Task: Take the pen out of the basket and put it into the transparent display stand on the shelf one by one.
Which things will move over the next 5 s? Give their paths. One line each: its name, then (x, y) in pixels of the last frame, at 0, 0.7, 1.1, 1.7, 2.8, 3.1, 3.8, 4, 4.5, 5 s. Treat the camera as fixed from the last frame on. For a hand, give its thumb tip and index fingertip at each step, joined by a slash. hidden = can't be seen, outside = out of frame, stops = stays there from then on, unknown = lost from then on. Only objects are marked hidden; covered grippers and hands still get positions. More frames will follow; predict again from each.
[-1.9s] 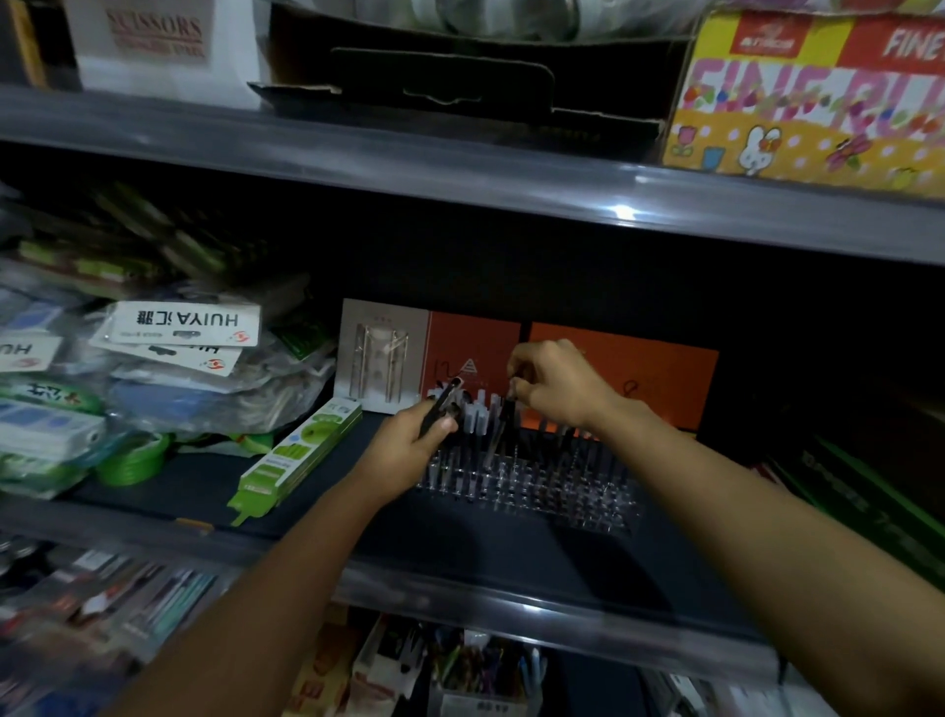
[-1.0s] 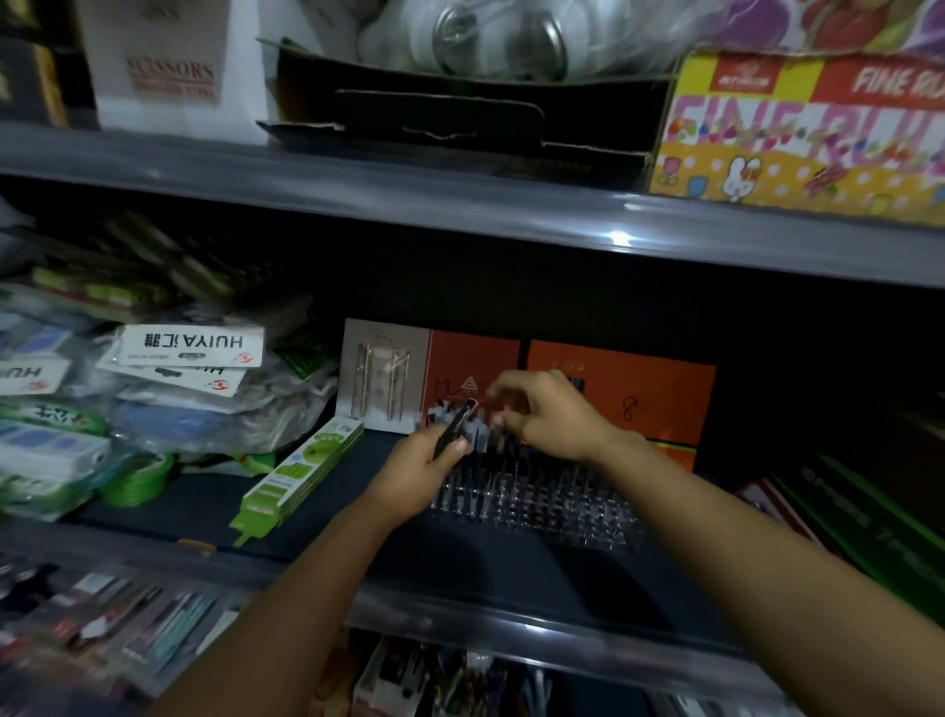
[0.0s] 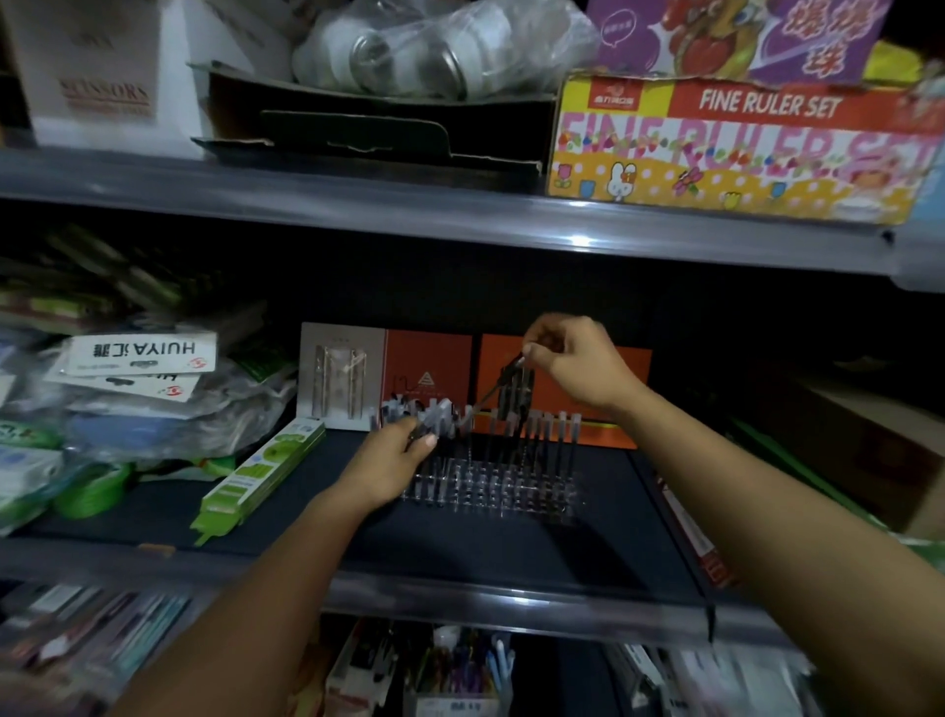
small bunch of black pens: (421, 432) (429, 411) (420, 411) (410, 414) hidden hidden hidden hidden hidden hidden
black pen with clear cap: (496, 386) (470, 425) (460, 432) (456, 434) hidden hidden hidden hidden hidden hidden
black pen with clear cap: hidden hidden hidden hidden (482, 396) (484, 425) (454, 433) (457, 436) hidden hidden
black pen with clear cap: hidden hidden hidden hidden (401, 437) (419, 420) (412, 428) (414, 428) (448, 429) (481, 428)
left hand: (435, 433)/(431, 438) (438, 419)/(448, 426) (432, 422)/(437, 430) (419, 426)/(432, 434) (413, 438)/(421, 446) (425, 424)/(432, 437) (425, 428)/(433, 438) (423, 429)/(435, 438) (463, 431)/(470, 437) (428, 461)/(434, 464)
right hand: (527, 344)/(524, 350) (476, 392)/(477, 397) (466, 406)/(469, 412) (462, 423)/(453, 406) (510, 348)/(505, 357) (503, 389)/(498, 398) (470, 421)/(460, 419) (460, 421)/(457, 415) (455, 406)/(458, 410) (514, 374)/(515, 383)

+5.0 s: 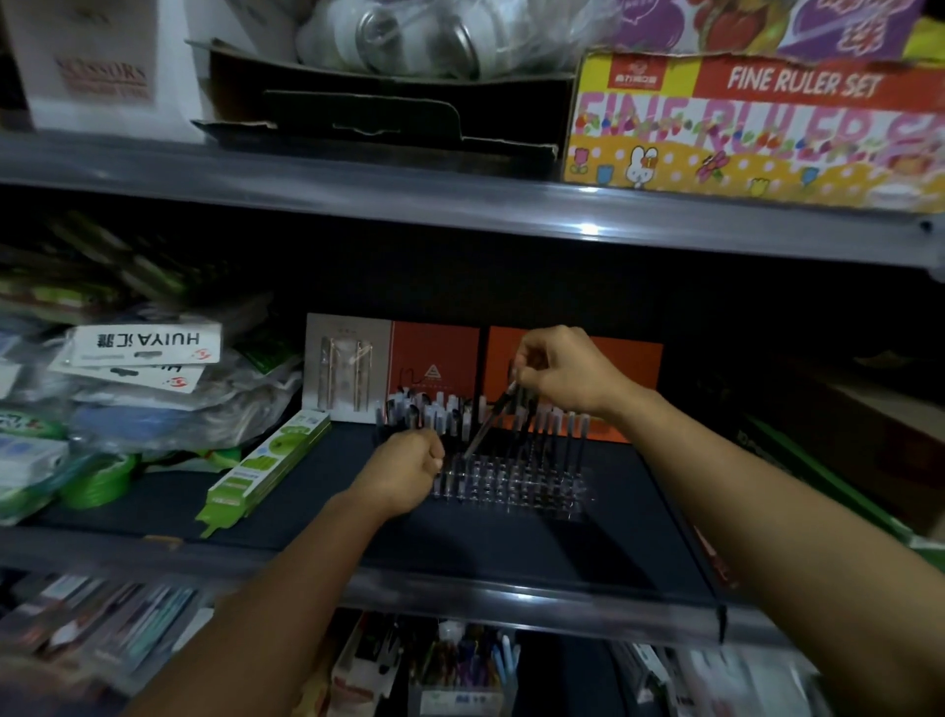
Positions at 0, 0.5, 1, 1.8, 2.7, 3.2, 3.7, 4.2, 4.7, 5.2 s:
black pen with clear cap: (489, 423) (493, 423) (487, 426) (468, 428) hidden hidden hidden hidden hidden hidden
left hand: (435, 455)/(440, 458) (426, 482)/(442, 490) (424, 480)/(437, 487) (402, 464)/(410, 470) outside outside outside outside outside outside
right hand: (523, 369)/(524, 377) (503, 377)/(506, 384) (495, 391)/(503, 399) (476, 411)/(473, 402) outside outside outside outside outside outside

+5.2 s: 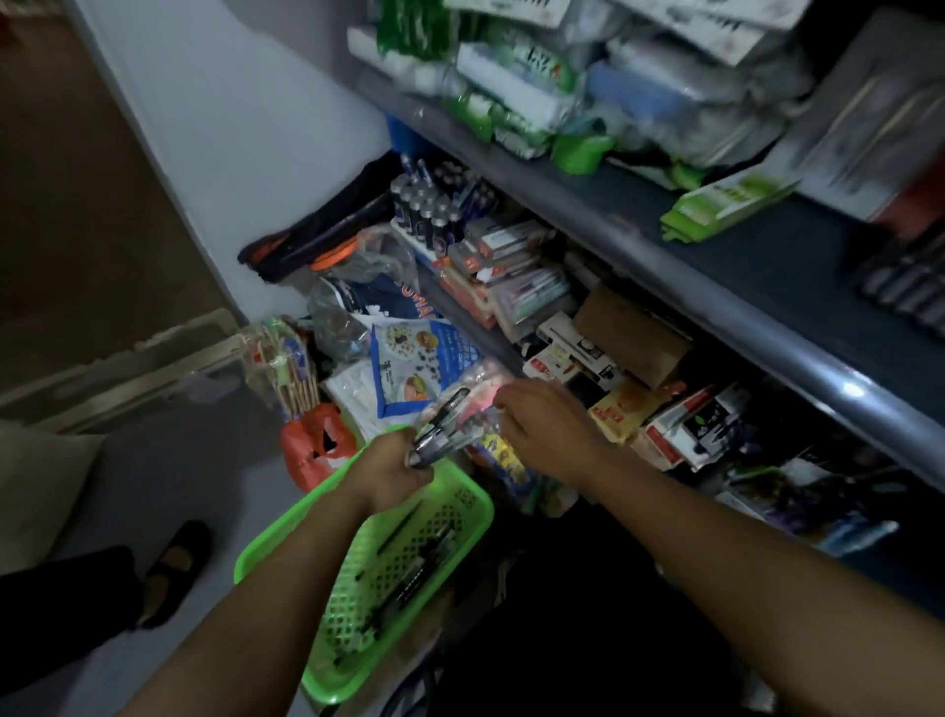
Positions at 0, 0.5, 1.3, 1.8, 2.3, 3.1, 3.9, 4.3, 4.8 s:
large bunch of black pens: (442, 432) (730, 265) outside outside outside outside outside outside outside
left hand: (428, 472)/(419, 463) (693, 318)/(689, 307) outside outside outside outside outside outside outside
right hand: (504, 406)/(502, 405) (852, 230)/(845, 231) outside outside outside outside outside outside outside

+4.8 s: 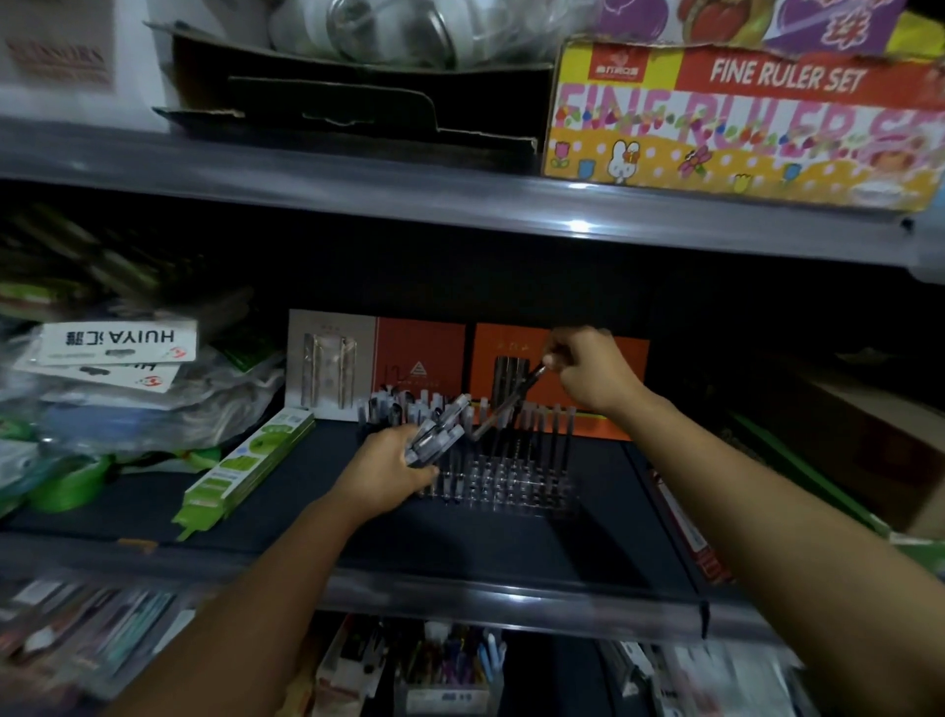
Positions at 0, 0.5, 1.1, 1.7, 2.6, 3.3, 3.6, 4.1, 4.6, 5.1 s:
large bunch of black pens: (434, 436) (437, 430) (427, 423) (420, 421) (433, 410) (414, 418) (421, 420) (422, 424) (426, 423) (447, 431)
black pen with clear cap: (509, 401) (484, 429) (481, 430) (482, 428) hidden hidden hidden hidden hidden hidden
black pen with clear cap: hidden hidden hidden hidden (448, 411) (491, 402) (483, 418) (483, 426) hidden hidden
left hand: (436, 466)/(434, 451) (447, 455)/(444, 439) (448, 445)/(442, 438) (443, 440)/(439, 435) (462, 432)/(461, 424) (435, 439)/(428, 434) (441, 441)/(434, 437) (442, 446)/(435, 442) (443, 447)/(436, 444) (461, 451)/(453, 442)
right hand: (562, 361)/(551, 368) (505, 396)/(495, 398) (492, 408)/(481, 410) (502, 403)/(487, 406) (454, 405)/(465, 410) (504, 375)/(506, 380) (492, 391)/(490, 394) (493, 408)/(488, 409) (467, 395)/(466, 390) (499, 352)/(497, 364)

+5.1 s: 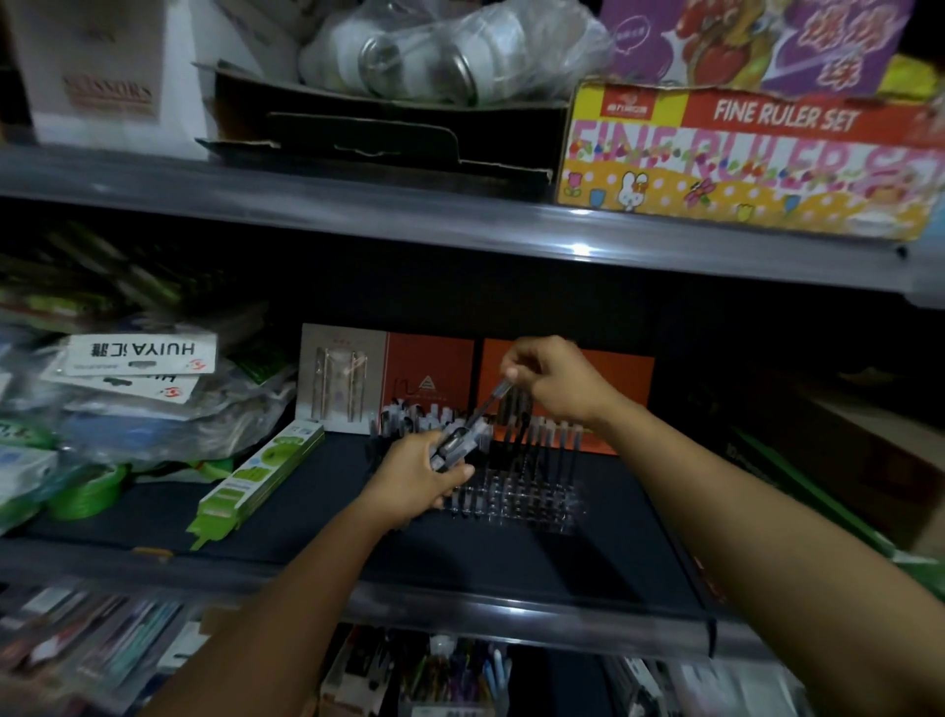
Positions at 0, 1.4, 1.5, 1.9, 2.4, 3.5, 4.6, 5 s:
black pen with clear cap: (486, 409) (500, 447) (498, 448) hidden hidden hidden hidden hidden
black pen with clear cap: hidden hidden hidden hidden (484, 434) (524, 438) (509, 428) (504, 429)
left hand: (471, 464)/(463, 455) (461, 468)/(452, 467) (460, 468)/(452, 466) (475, 462)/(466, 458) (492, 462)/(478, 462) (472, 460)/(472, 461) (466, 457)/(462, 463) (462, 457)/(460, 460)
right hand: (508, 369)/(507, 379) (517, 430)/(498, 422) (510, 428)/(497, 428) (480, 426)/(478, 421) (504, 414)/(508, 413) (537, 413)/(527, 415) (523, 402)/(512, 401) (519, 400)/(507, 399)

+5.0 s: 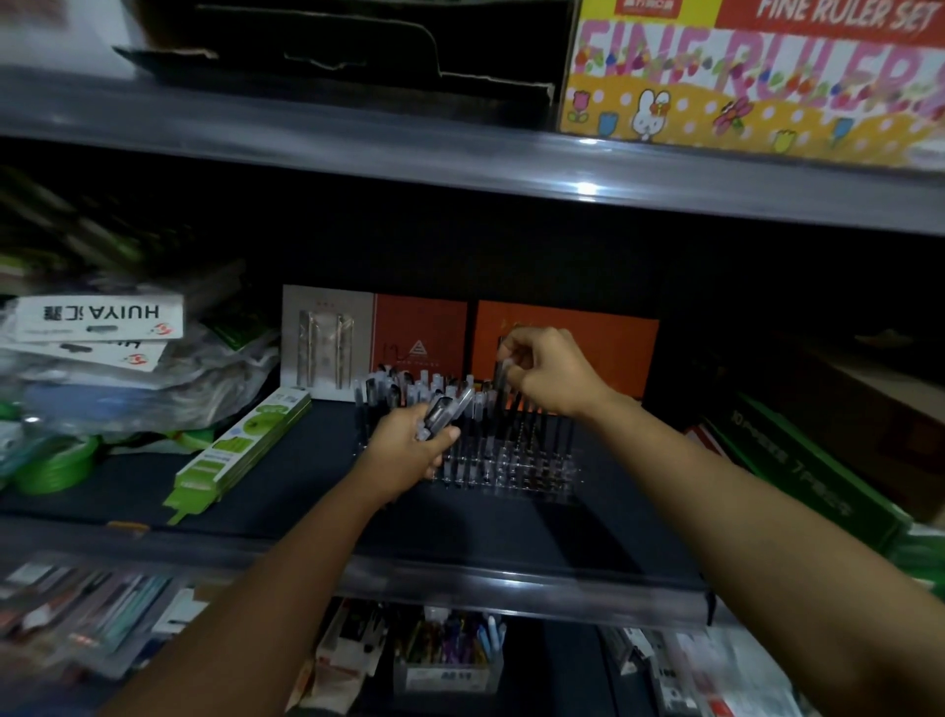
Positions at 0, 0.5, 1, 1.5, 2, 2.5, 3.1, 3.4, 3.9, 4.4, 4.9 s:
large bunch of black pens: (442, 414) (445, 418) (444, 418) (464, 410) (447, 411) (457, 408) stops
black pen with clear cap: hidden hidden hidden (483, 397) (534, 396) (520, 402) (512, 405) (508, 414) hidden hidden hidden
black pen with clear cap: hidden hidden hidden hidden hidden hidden hidden hidden (474, 393) (514, 355) (528, 383)
left hand: (454, 427)/(452, 429) (458, 432)/(454, 436) (454, 432)/(448, 441) (485, 419)/(484, 424) (468, 414)/(471, 426) (476, 415)/(477, 424) (481, 408)/(480, 420) (480, 409)/(479, 421) (489, 413)/(491, 420) (486, 413)/(486, 424) (484, 406)/(485, 417)
right hand: (515, 365)/(502, 365) (515, 381)/(504, 383) (510, 401)/(496, 400) (491, 387)/(489, 389) (562, 351)/(562, 355) (533, 374)/(529, 377) (519, 386)/(516, 389) (522, 395)/(511, 394) (486, 381)/(478, 381) (545, 314)/(543, 317) (547, 348)/(547, 349)

